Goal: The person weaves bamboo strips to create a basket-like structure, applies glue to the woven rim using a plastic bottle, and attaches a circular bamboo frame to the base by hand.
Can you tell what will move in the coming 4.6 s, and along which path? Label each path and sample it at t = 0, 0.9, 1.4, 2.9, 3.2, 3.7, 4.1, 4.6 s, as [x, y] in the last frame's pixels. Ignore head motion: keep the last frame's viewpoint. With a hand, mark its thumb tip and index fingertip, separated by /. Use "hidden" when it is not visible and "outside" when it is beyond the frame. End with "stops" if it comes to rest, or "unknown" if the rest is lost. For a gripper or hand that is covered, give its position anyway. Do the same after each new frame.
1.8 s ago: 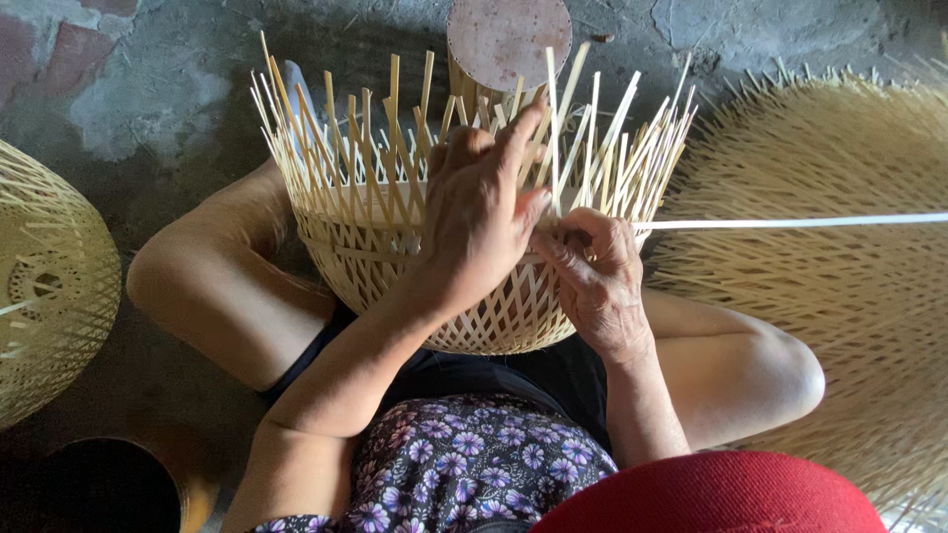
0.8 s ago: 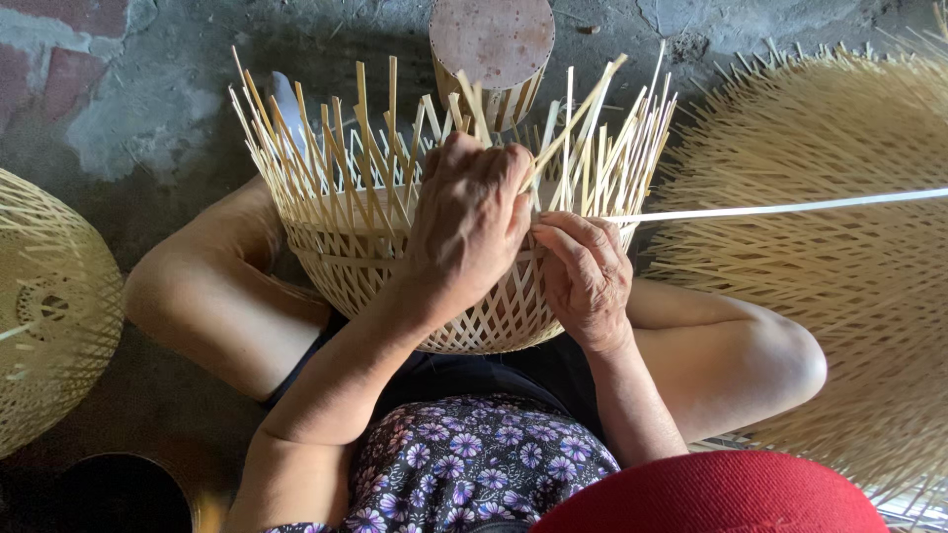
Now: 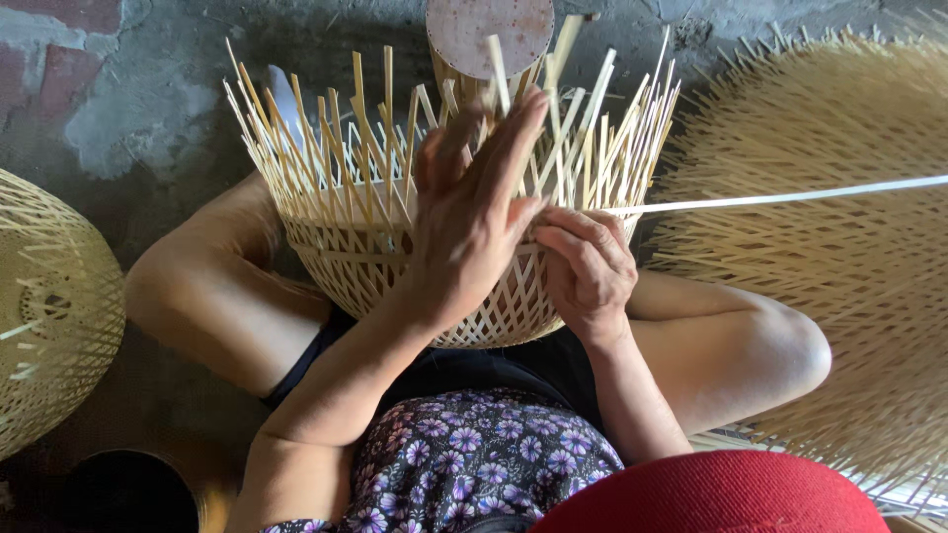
long thin bamboo strip: [696, 204] [692, 192] [692, 192] [716, 240] [707, 272] [701, 285] [711, 280] [618, 232]
left hand: [540, 195]/[527, 125] [321, 169]/[327, 146] [311, 202]/[324, 179] [497, 241]/[501, 217] [499, 239]/[495, 221] [508, 247]/[486, 230] [506, 249]/[477, 235] [495, 233]/[478, 227]
right hand: [550, 231]/[542, 230] [631, 198]/[606, 187] [646, 185]/[623, 181] [548, 196]/[578, 184] [537, 216]/[552, 192] [516, 226]/[537, 198] [493, 220]/[499, 190] [546, 225]/[560, 224]

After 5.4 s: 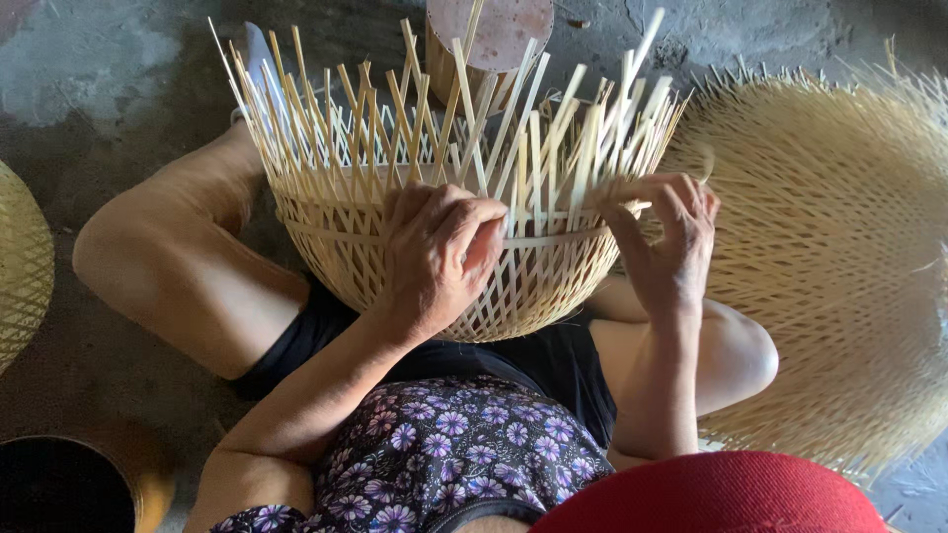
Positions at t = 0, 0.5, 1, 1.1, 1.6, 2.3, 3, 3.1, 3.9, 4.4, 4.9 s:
unfinished woven bamboo basket: [456, 225] [464, 224] [470, 206] [472, 207] [478, 211] [477, 225] [490, 235] [487, 231] [493, 237] [487, 231] [493, 226]
long thin bamboo strip: [630, 204] [625, 226] [625, 202] [626, 204] [629, 200] [612, 214] [609, 216] [606, 214] [605, 218] [599, 219] [598, 221]
left hand: [502, 223]/[494, 216] [492, 219]/[496, 210] [492, 215]/[494, 209] [490, 216]/[494, 210] [489, 214]/[492, 208] [475, 219]/[466, 203] [487, 195]/[471, 181] [481, 194]/[477, 177] [502, 212]/[497, 210] [534, 185]/[518, 186] [540, 209]/[531, 132]
right hand: [594, 197]/[614, 192] [596, 223]/[615, 209] [579, 252]/[596, 253] [577, 259]/[591, 259] [578, 252]/[590, 259] [603, 213]/[633, 207] [601, 218]/[632, 210] [603, 217]/[632, 212] [598, 220]/[630, 215] stops

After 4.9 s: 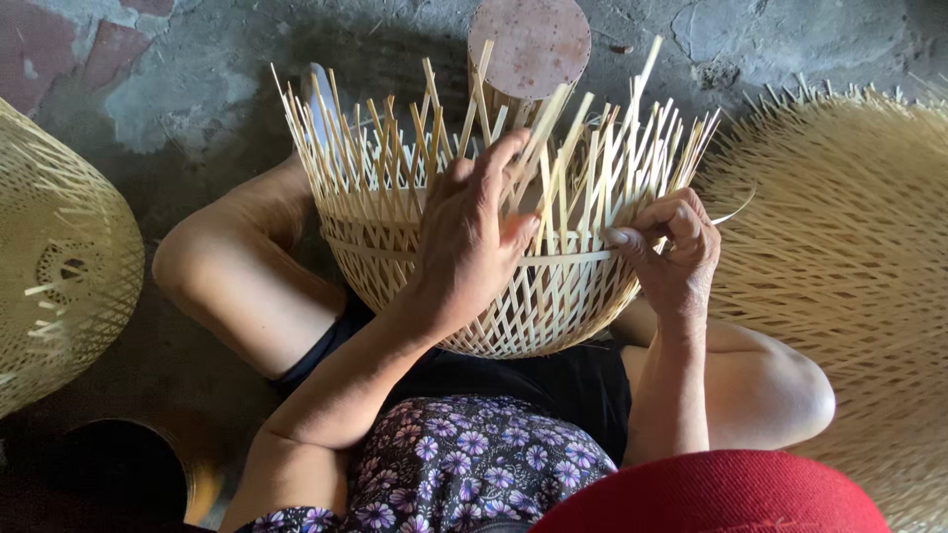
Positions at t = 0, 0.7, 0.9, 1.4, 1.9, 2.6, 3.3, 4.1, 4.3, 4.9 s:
left hand: [534, 222]/[511, 149] [526, 216]/[524, 208] [543, 205]/[539, 125] [553, 225]/[544, 213] [560, 212]/[550, 156] [567, 221]/[565, 189] [496, 277]/[476, 289] [494, 283]/[479, 289] [489, 254]/[485, 225] [510, 270]/[494, 219]

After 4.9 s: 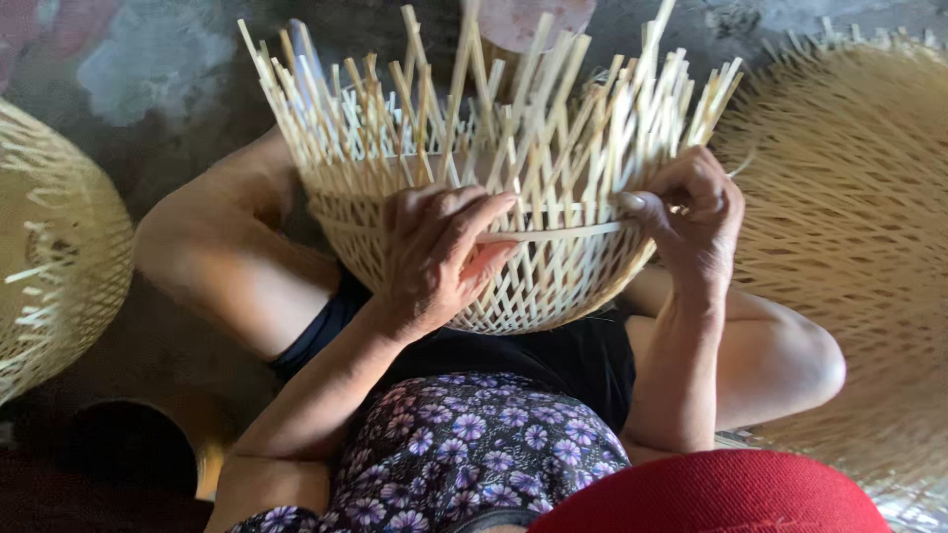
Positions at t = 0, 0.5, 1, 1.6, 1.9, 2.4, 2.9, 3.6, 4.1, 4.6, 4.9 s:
unfinished woven bamboo basket: [486, 207] [501, 206] [507, 211] [501, 217] [494, 213] [485, 221] [467, 198] [478, 226] [496, 222] stops
long thin bamboo strip: [630, 201] [676, 202] [676, 202] [676, 202] [714, 213] [747, 269] [726, 250] [699, 224] [666, 197] [657, 190] [647, 193]
left hand: [519, 250]/[503, 195] [313, 169]/[276, 135] [337, 177]/[361, 166] [309, 173]/[319, 166] [527, 243]/[524, 222] [560, 227]/[552, 218] [587, 237]/[559, 212] [549, 220]/[542, 211] [525, 216]/[516, 197] [544, 371]/[527, 274] [548, 394]/[529, 270]
right hand: [613, 205]/[649, 201] [746, 228]/[730, 239] [678, 186]/[652, 175] [678, 209]/[672, 201] [714, 192]/[762, 171] [568, 197]/[597, 167] [596, 183]/[621, 176] [635, 193]/[665, 175] [637, 197]/[670, 191] [638, 189]/[670, 191] [627, 195]/[659, 197]

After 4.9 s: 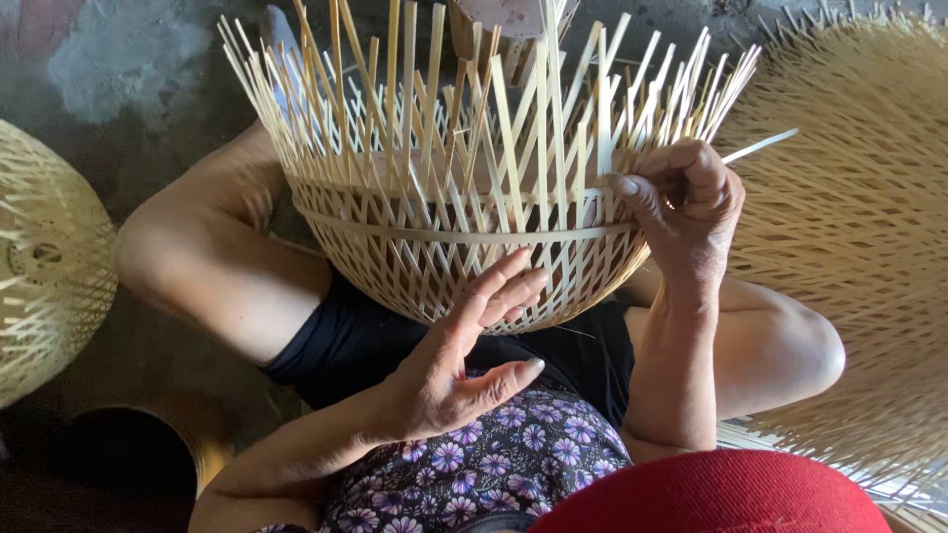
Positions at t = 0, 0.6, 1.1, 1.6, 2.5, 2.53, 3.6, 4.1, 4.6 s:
unfinished woven bamboo basket: [481, 200] [486, 203] [484, 207] [477, 204] [449, 198] [426, 195] [482, 219] [479, 221] [482, 229]
long thin bamboo strip: [630, 184] [643, 181] [648, 180] [661, 169] [662, 153] [659, 154] [646, 180] [641, 180] [625, 197]
left hand: [536, 378]/[520, 253] [517, 377]/[494, 246] [500, 308]/[488, 247] [477, 256]/[458, 263] [477, 177]/[470, 118] [471, 174]/[460, 117] [508, 163]/[492, 161] [538, 171]/[525, 105] [525, 184]/[521, 168]
right hand: [615, 182]/[645, 186] [623, 177]/[653, 183] [627, 180]/[656, 180] [631, 171]/[663, 178] [616, 174]/[617, 168] [620, 166]/[613, 162] [623, 187]/[653, 190] [620, 186]/[650, 189] [617, 194]/[641, 194]

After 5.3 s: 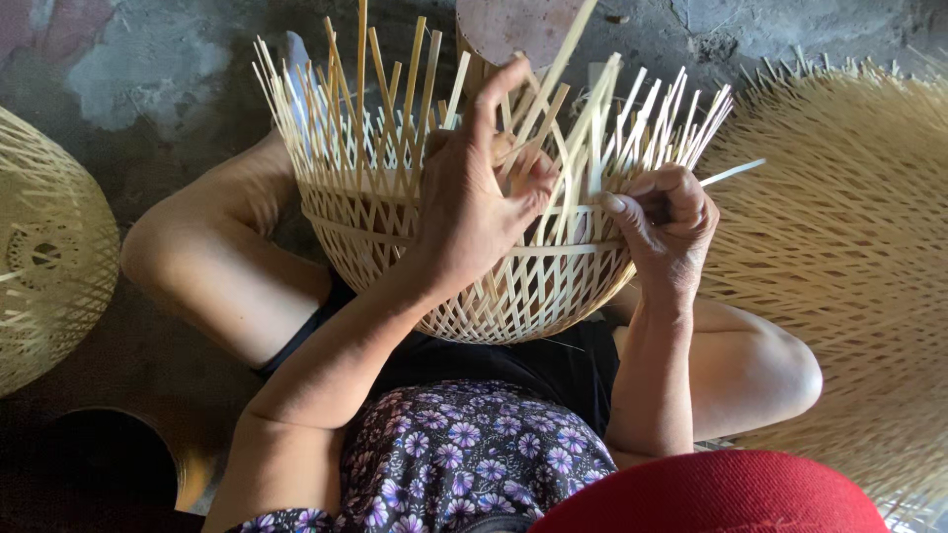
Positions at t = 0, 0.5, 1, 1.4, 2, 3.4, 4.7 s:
long thin bamboo strip: [619, 203] [612, 203] [604, 200] [598, 203] [592, 201] [670, 201] [654, 196]
left hand: [552, 177]/[517, 84] [538, 155]/[479, 63] [545, 181]/[547, 117] [567, 183]/[556, 164] [579, 174]/[569, 104] [466, 251]/[444, 203] [314, 189]/[295, 160]
right hand: [605, 200]/[634, 198] [601, 203]/[630, 201] [600, 199]/[628, 200] [598, 201]/[627, 196] [595, 201]/[624, 199] [658, 211]/[678, 215] [658, 220]/[637, 210]

